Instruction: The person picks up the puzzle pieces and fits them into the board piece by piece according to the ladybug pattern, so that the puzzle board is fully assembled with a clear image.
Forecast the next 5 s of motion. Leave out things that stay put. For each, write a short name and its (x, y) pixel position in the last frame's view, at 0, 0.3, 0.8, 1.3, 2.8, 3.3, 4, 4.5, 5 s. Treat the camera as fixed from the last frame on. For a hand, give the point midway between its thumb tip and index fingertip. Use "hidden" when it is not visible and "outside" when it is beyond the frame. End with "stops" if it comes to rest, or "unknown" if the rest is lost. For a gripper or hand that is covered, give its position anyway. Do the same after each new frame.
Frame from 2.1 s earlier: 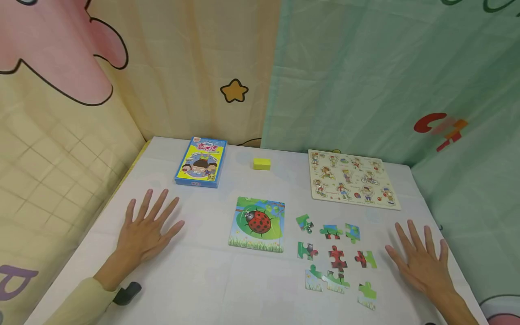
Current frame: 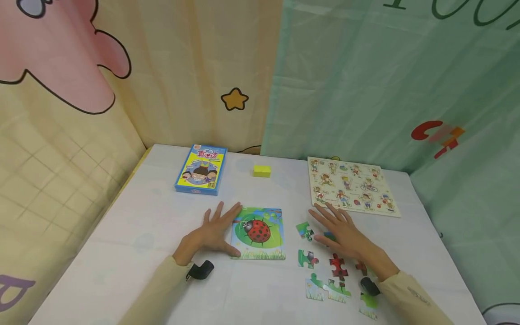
green corner puzzle piece: (306, 230) (306, 230) (305, 230) (305, 230) (253, 221) (248, 218) stops
right hand: (311, 226) (306, 228) (303, 234) (303, 235) (249, 226) (242, 224) (241, 225) (241, 225) (266, 222)

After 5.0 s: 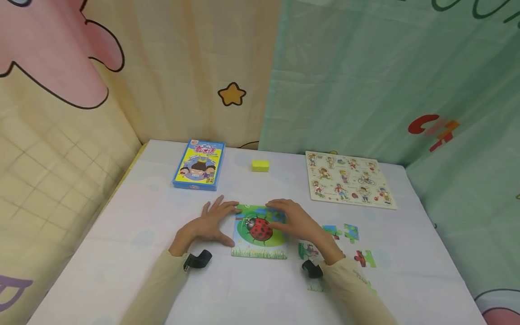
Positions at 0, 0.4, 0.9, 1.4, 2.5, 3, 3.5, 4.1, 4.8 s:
blue and green edge puzzle piece: (332, 231) (331, 230) (330, 229) (330, 230) (316, 225) (293, 218) (267, 215) (262, 213) (260, 212)
right hand: (266, 217) (301, 224) (320, 235) (323, 235) (309, 228) (287, 223) (264, 222) (255, 219) (253, 220)

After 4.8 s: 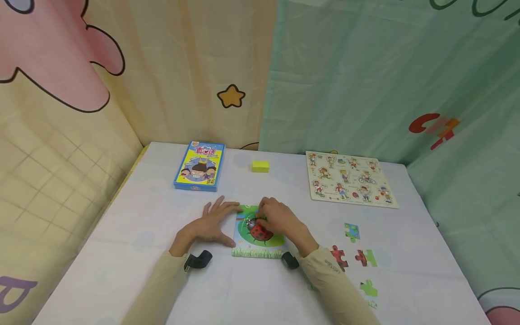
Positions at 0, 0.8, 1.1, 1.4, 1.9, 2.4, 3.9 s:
blue corner puzzle piece: (353, 231) (353, 231) (353, 231) (353, 231) (353, 231) (352, 231) (295, 217)
right hand: (254, 221) (262, 216) (290, 215) (324, 223) (352, 235) (352, 236) (294, 223)

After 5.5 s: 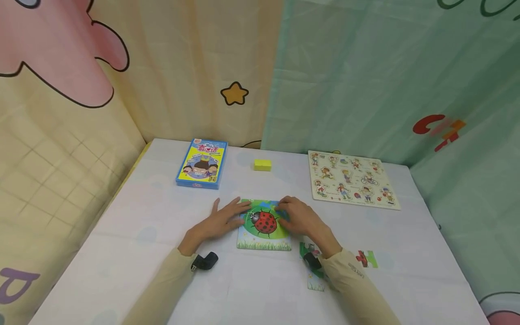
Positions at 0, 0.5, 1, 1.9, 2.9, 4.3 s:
green ladybug-face puzzle piece: (307, 250) (307, 250) (307, 250) (309, 250) (298, 244) (250, 222)
right hand: (275, 217) (280, 216) (294, 235) (306, 253) (296, 250) (251, 230)

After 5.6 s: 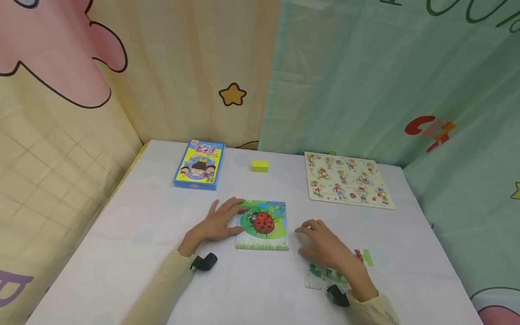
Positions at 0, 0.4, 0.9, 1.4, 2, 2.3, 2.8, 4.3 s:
red spotted puzzle piece: hidden (334, 257) (336, 256) (335, 256) (321, 238) (302, 230) (278, 226) (260, 222)
right hand: (296, 243) (323, 258) (336, 260) (338, 260) (324, 243) (306, 236) (282, 232) (258, 224)

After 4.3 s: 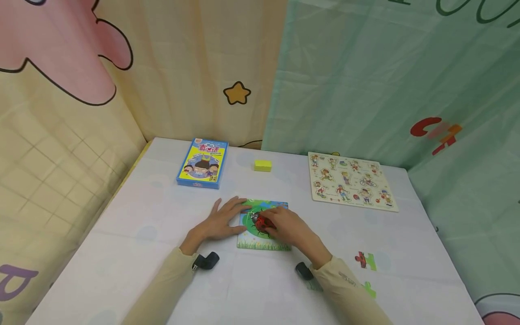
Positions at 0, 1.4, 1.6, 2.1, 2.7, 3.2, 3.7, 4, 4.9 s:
red and green puzzle piece: (366, 261) (366, 261) (366, 261) (366, 260) (366, 258) (366, 260) (368, 261) (359, 252) (291, 226)
right hand: (260, 224) (262, 224) (272, 226) (323, 244) (359, 259) (360, 262) (360, 263) (352, 255) (286, 231)

